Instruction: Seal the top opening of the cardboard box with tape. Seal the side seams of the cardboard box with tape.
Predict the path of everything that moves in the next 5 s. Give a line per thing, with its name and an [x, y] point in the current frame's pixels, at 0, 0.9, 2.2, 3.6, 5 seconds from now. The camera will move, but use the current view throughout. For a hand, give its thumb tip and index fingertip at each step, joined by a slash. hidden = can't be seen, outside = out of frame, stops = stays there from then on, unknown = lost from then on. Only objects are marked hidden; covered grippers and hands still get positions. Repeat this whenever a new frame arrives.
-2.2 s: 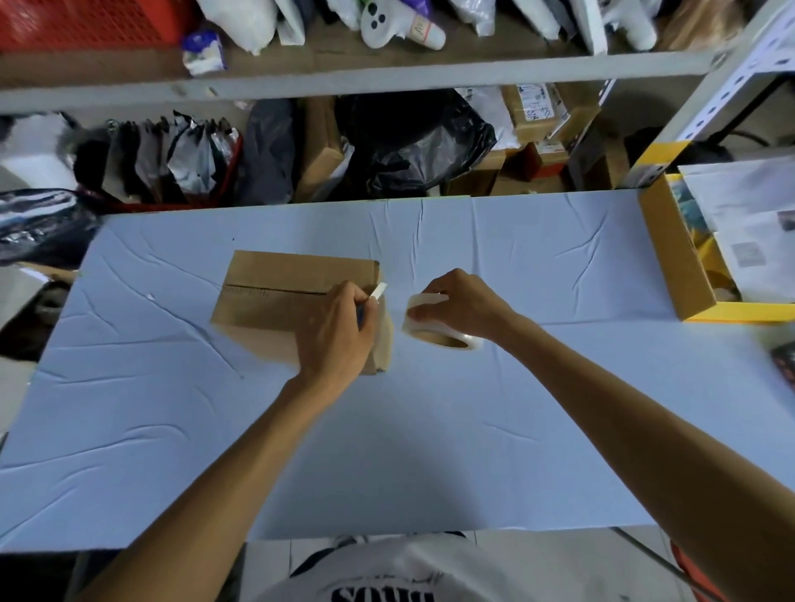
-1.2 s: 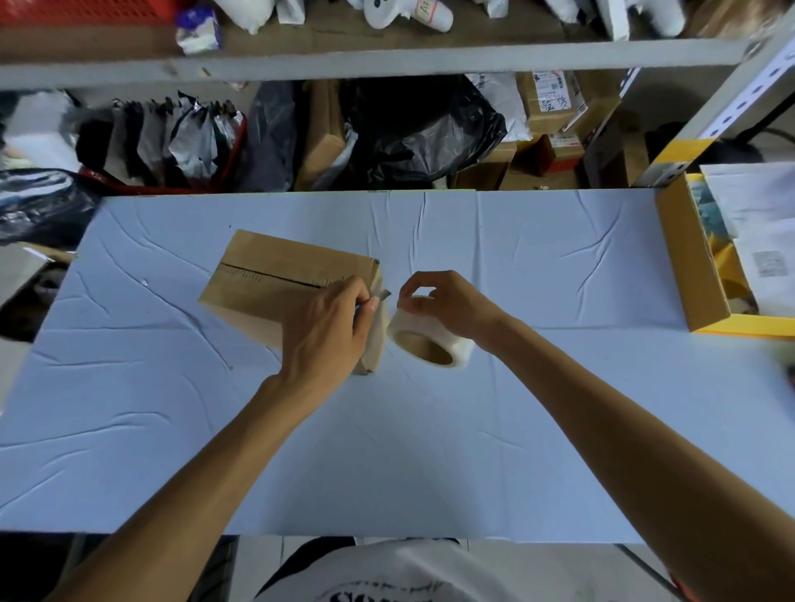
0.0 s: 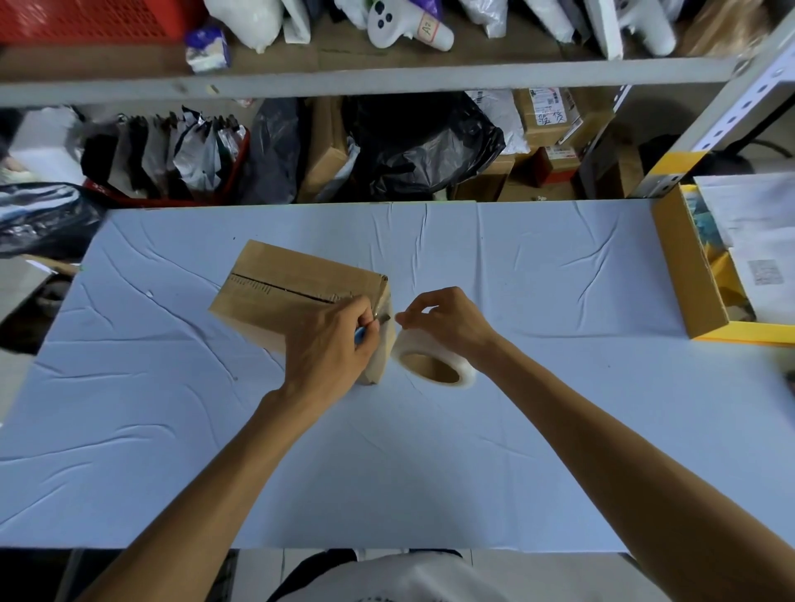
roll of clear tape: [435, 355] [444, 353] [429, 359] [433, 335] [438, 340]
small blue utility knife: [368, 328] [375, 324] [356, 313] [356, 309] [333, 404]
left hand: [377, 320]/[361, 333] [381, 315]/[373, 323] [361, 300]/[348, 317] [360, 298]/[348, 316] [339, 404]/[329, 402]
right hand: [392, 311]/[402, 326] [401, 311]/[405, 318] [421, 331]/[436, 338] [409, 320]/[433, 282] [440, 379]/[430, 342]

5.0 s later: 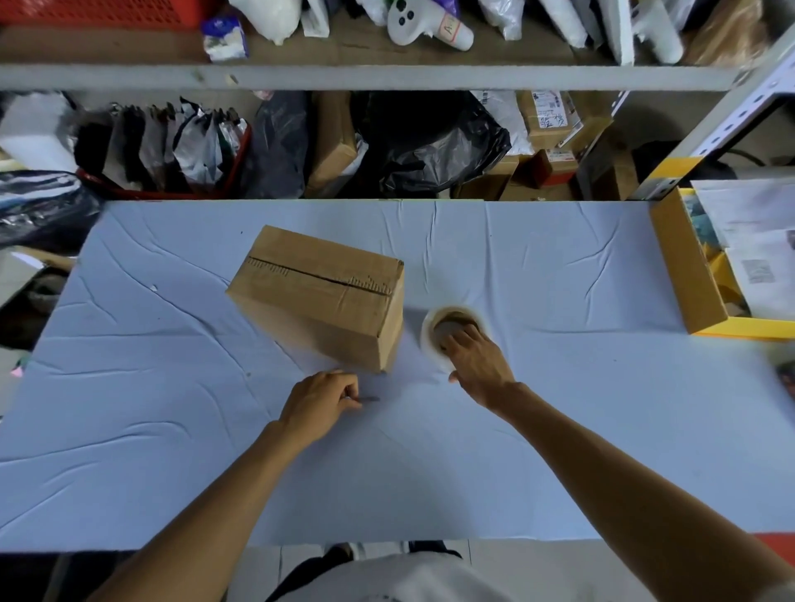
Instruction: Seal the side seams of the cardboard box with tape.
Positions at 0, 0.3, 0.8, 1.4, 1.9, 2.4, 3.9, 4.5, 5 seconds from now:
brown cardboard box: [320, 298] [320, 298] [314, 296] [312, 294] [312, 294] [317, 300] [286, 312] [311, 317] [289, 301]
small blue utility knife: [352, 398] [346, 397] [336, 396] stops
left hand: [359, 398]/[349, 396] [350, 387]/[352, 383] [355, 328]/[372, 249] [352, 345]/[365, 255] [355, 346]/[366, 258] [356, 343]/[370, 254] [351, 289]/[365, 263] [363, 272]/[377, 250] [334, 263]/[355, 238]
right hand: [457, 373]/[446, 337] [439, 379]/[441, 333] [375, 288]/[398, 291] [392, 293]/[395, 302] [386, 305]/[395, 308] [388, 280]/[393, 282] [346, 321]/[367, 301] [384, 292]/[387, 281] [352, 290]/[359, 273]

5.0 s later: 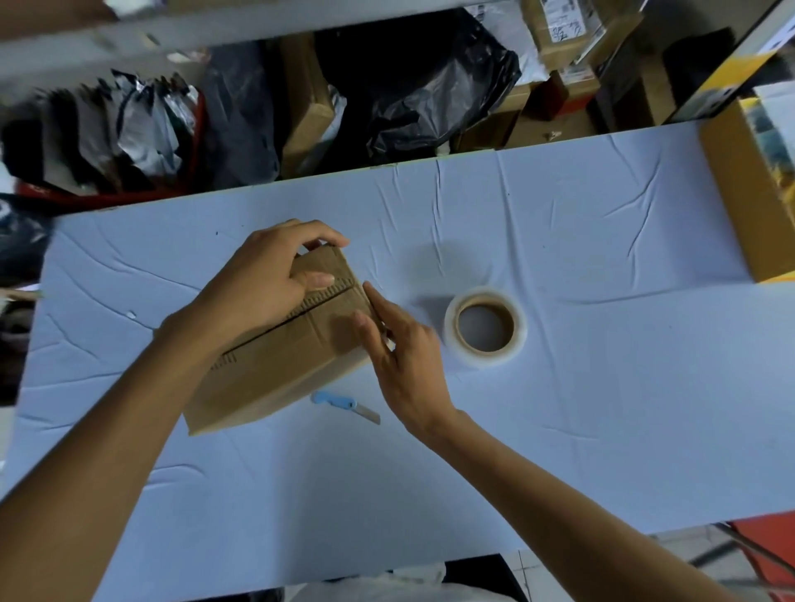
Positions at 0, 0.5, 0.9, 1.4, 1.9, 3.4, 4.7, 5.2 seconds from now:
brown cardboard box: [283, 343] [294, 379] [271, 383] [272, 390] [281, 387] [267, 390] stops
roll of clear tape: [484, 328] [484, 328] [484, 328] [484, 328] [484, 328] [406, 248] [408, 232] [401, 239]
left hand: [331, 277]/[352, 241] [345, 297]/[353, 261] [321, 302]/[333, 267] [327, 313]/[335, 279] [326, 314]/[336, 282] [366, 266]/[358, 227] [365, 236]/[358, 247] [358, 215]/[354, 244]
right hand: [359, 311]/[363, 283] [379, 318]/[376, 290] [350, 328]/[352, 297] [351, 348]/[356, 317] [462, 357]/[466, 335] [372, 284]/[388, 272] [367, 270]/[399, 252] [368, 266]/[400, 262]

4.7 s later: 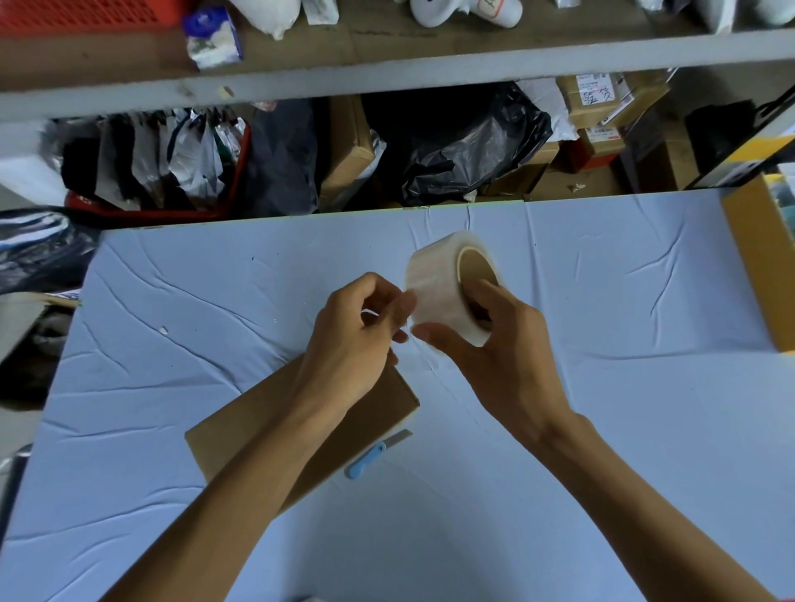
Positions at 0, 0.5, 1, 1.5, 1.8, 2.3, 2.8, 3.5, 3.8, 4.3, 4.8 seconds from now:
roll of clear tape: [455, 289] [448, 296] [446, 311] [446, 317] [436, 313] [430, 323] [443, 321] [458, 335] [456, 332] [447, 324] [448, 330]
left hand: [414, 289]/[404, 297] [412, 272]/[404, 298] [398, 272]/[396, 292] [419, 294]/[392, 267] [420, 297]/[410, 279] [413, 308]/[403, 302] [427, 305]/[423, 297] [430, 280]/[413, 288] [446, 310]/[427, 295] [413, 274]/[400, 270] [439, 282]/[430, 258]
right hand: [413, 322]/[447, 309] [416, 320]/[447, 318] [414, 310]/[444, 315] [407, 324]/[438, 310] [404, 325]/[423, 316] [396, 335]/[420, 314] [410, 326]/[438, 325] [411, 314]/[450, 310] [410, 340]/[448, 322] [421, 373]/[437, 314] [416, 367]/[425, 305]

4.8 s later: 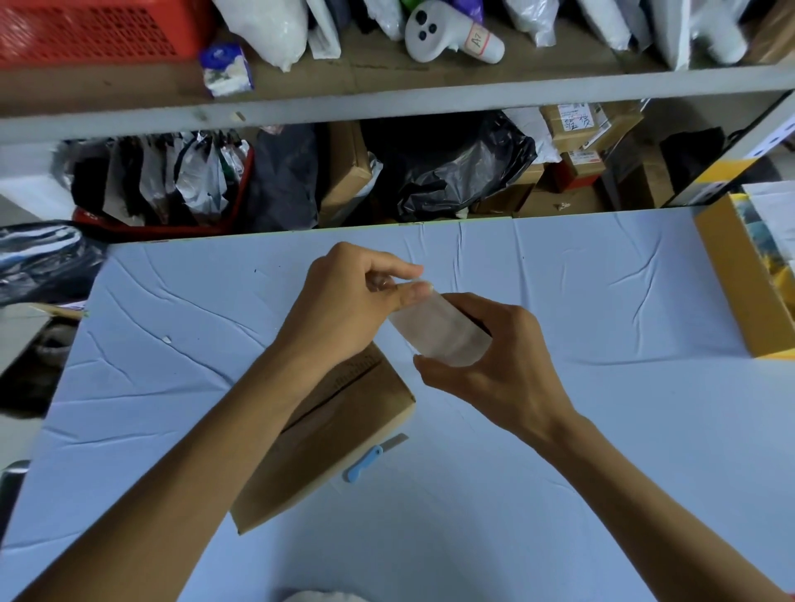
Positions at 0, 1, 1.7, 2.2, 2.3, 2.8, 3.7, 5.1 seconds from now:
roll of clear tape: [441, 328] [441, 335] [420, 337] [405, 339] [402, 337] [405, 332] [437, 305] [440, 306]
left hand: [432, 283]/[424, 263] [423, 290]/[427, 275] [388, 295]/[390, 301] [366, 304]/[375, 314] [362, 300]/[370, 309] [364, 300]/[373, 309] [403, 274]/[399, 279] [396, 255]/[392, 269]
right hand: [412, 361]/[420, 306] [409, 370]/[420, 314] [391, 376]/[399, 318] [374, 373]/[382, 317] [369, 368]/[382, 308] [374, 364]/[387, 318] [412, 340]/[419, 279] [452, 356]/[466, 317]

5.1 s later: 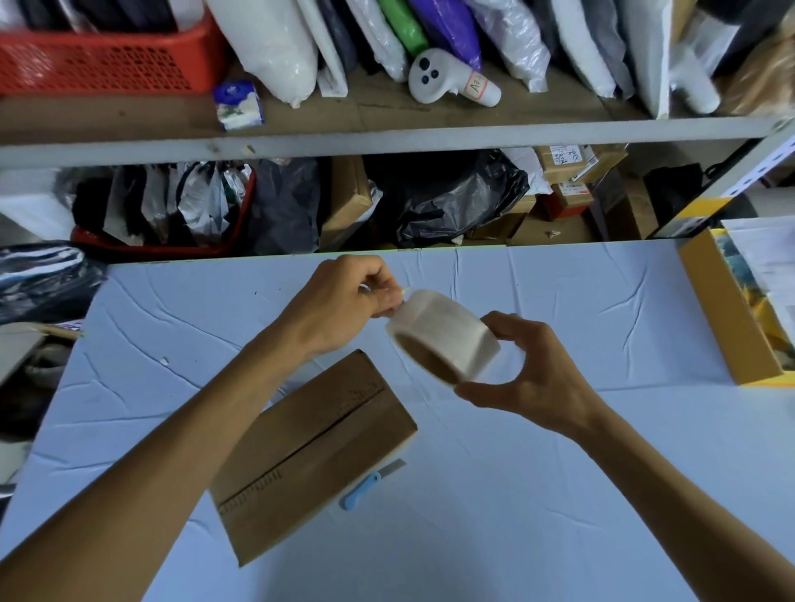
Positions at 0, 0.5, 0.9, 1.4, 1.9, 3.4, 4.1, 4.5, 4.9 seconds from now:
roll of clear tape: [443, 338] [460, 344] [447, 341] [468, 373] [471, 387] [471, 408] [486, 450] [472, 475] [462, 471]
left hand: [401, 287]/[397, 301] [398, 295]/[388, 309] [362, 288]/[359, 302] [363, 280]/[361, 289] [364, 285]/[365, 293] [380, 315]/[361, 301] [377, 321]/[361, 311] [373, 353]/[357, 328] [369, 349]/[353, 327]
right hand: [455, 387]/[468, 348] [450, 377]/[456, 336] [428, 371]/[439, 333] [449, 364]/[472, 372] [468, 375]/[467, 384] [450, 375]/[466, 409] [441, 413]/[464, 431] [424, 432]/[455, 446] [413, 428]/[445, 442]

